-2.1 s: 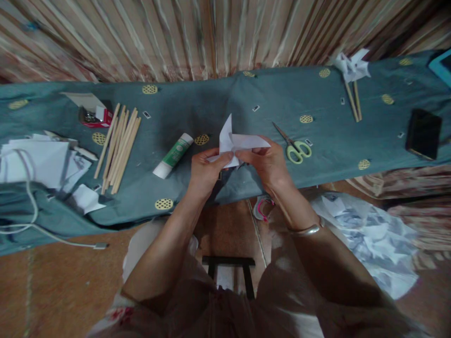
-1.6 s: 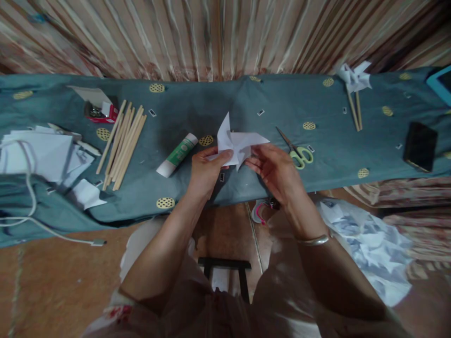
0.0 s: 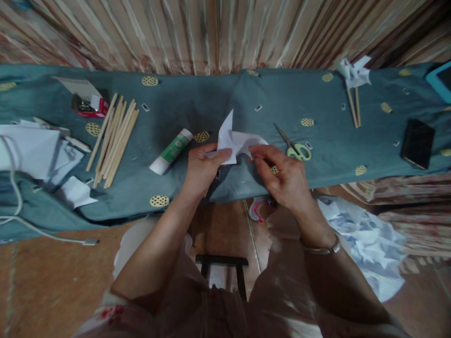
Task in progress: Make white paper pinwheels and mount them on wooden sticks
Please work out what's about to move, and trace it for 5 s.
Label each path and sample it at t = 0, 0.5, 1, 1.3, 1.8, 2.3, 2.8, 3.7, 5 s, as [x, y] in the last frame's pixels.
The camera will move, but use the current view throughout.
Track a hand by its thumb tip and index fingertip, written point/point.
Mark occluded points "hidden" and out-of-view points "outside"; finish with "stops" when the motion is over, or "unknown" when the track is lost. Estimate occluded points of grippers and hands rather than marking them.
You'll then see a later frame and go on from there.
metal thumbtack: [252, 158] [242, 161] [241, 158] stops
left hand: [233, 151]/[231, 151] [235, 153]/[233, 156] [237, 155]/[232, 159] [238, 155]/[235, 158] [238, 156]/[235, 160] [238, 157]/[235, 161] [237, 157]/[235, 161] [238, 158]/[235, 162] [235, 159]/[231, 165]
right hand: [257, 161]/[246, 152] [246, 166]/[237, 161] [245, 163]/[239, 161] [244, 162]/[240, 163] [244, 162]/[239, 163] [244, 162]/[239, 164] [244, 162]/[239, 164] [244, 162]/[240, 165] [241, 161]/[246, 158]

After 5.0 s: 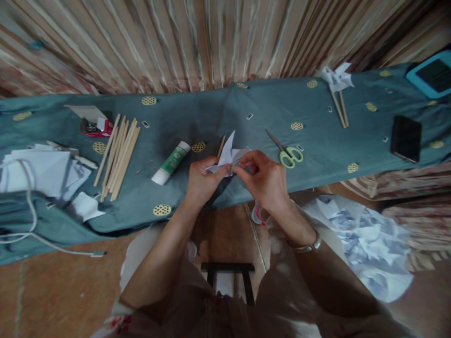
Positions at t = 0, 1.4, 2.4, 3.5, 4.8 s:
right hand: [235, 167]/[240, 165] [231, 163]/[245, 145] [230, 171]/[228, 167] [226, 168]/[230, 169] [228, 169]/[231, 170]

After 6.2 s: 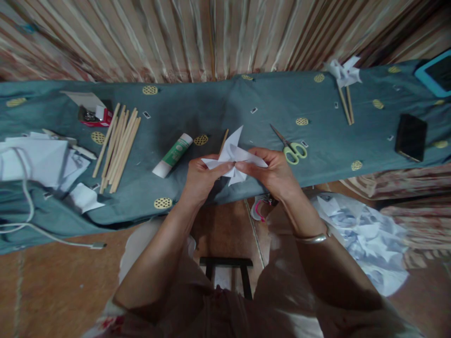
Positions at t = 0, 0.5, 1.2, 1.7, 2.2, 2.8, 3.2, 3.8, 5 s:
white paper pinwheel: [234, 159] [234, 160] [233, 160] [232, 160] [233, 155] [254, 148] [248, 162] [246, 172] [253, 166]
wooden stick: [223, 143] [223, 143] [223, 143] [223, 143] [223, 143] [223, 147] [235, 152] [242, 163] [251, 159]
left hand: [235, 163]/[226, 168] [236, 165]/[227, 168] [237, 166]/[227, 166] [235, 163]/[226, 168] [215, 150]/[218, 154] [219, 158]/[222, 151] [227, 166]/[228, 172] [232, 181]/[226, 178] [233, 184]/[227, 178]
right hand: [235, 165]/[240, 167] [235, 165]/[240, 168] [233, 164]/[238, 167] [231, 164]/[236, 165] [234, 158]/[238, 160] [256, 154]/[259, 153] [252, 169]/[253, 168] [257, 174]/[250, 169] [267, 172]/[259, 162]

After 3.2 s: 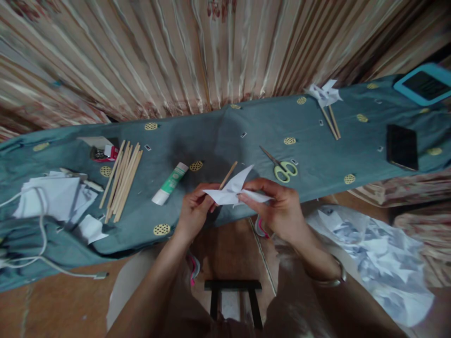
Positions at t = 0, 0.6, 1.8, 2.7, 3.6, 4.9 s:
white paper pinwheel: [235, 192] [233, 203] [239, 197] [239, 197] [238, 183] hidden
wooden stick: [224, 182] [231, 192] [238, 189] [239, 189] [222, 209] [206, 258]
left hand: [220, 193]/[221, 198] [224, 207]/[220, 204] [226, 211]/[220, 204] [227, 211]/[222, 204] [227, 215]/[223, 206] [214, 243]/[210, 233]
right hand: [240, 197]/[240, 196] [244, 204]/[235, 201] [252, 200]/[242, 194] [252, 200]/[241, 195] [239, 186]/[242, 185] unknown

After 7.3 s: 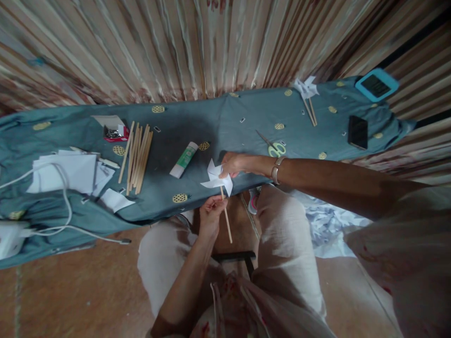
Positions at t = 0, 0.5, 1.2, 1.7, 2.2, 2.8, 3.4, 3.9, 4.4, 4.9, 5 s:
white paper pinwheel: [218, 177] [219, 177] [224, 132] [218, 107] [222, 110] [240, 121] [238, 120] [245, 126] stops
wooden stick: [225, 212] [225, 213] [226, 176] [222, 149] [230, 148] [238, 158] [237, 157] [239, 162] stops
metal thumbtack: hidden hidden [224, 132] [218, 107] [222, 110] [239, 122] [237, 122] [244, 127] stops
left hand: [229, 201]/[225, 200] [229, 202]/[224, 200] [234, 163]/[227, 161] [228, 138]/[222, 137] [233, 143]/[228, 142] [243, 153]/[237, 153] [242, 153]/[236, 152] [244, 157]/[239, 156] stops
right hand: [220, 180]/[223, 175] [219, 180]/[222, 176] [251, 117]/[237, 134] [224, 152]/[224, 161] [234, 149]/[233, 156] [254, 123]/[250, 127] [244, 131]/[243, 131] [265, 110]/[254, 115] [264, 113]/[256, 114] [257, 119]/[255, 118] [256, 120]/[254, 119]

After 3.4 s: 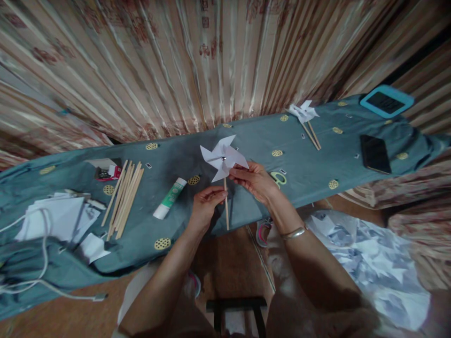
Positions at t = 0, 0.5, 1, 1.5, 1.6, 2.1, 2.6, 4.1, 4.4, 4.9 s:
white paper pinwheel: [224, 159] [233, 163] [233, 163] [234, 164] [233, 163] [229, 162] [227, 162] [220, 158] stops
metal thumbtack: [224, 159] [233, 163] [233, 163] [233, 164] [232, 163] [229, 162] [227, 162] [220, 158] stops
right hand: [229, 173]/[231, 169] [251, 148]/[242, 151] [250, 152]/[244, 150] [242, 158]/[242, 155] [242, 159]/[242, 156] [238, 163]/[239, 160] [235, 163]/[239, 166] [233, 166]/[233, 173] [230, 170]/[230, 177] [232, 164]/[234, 177]

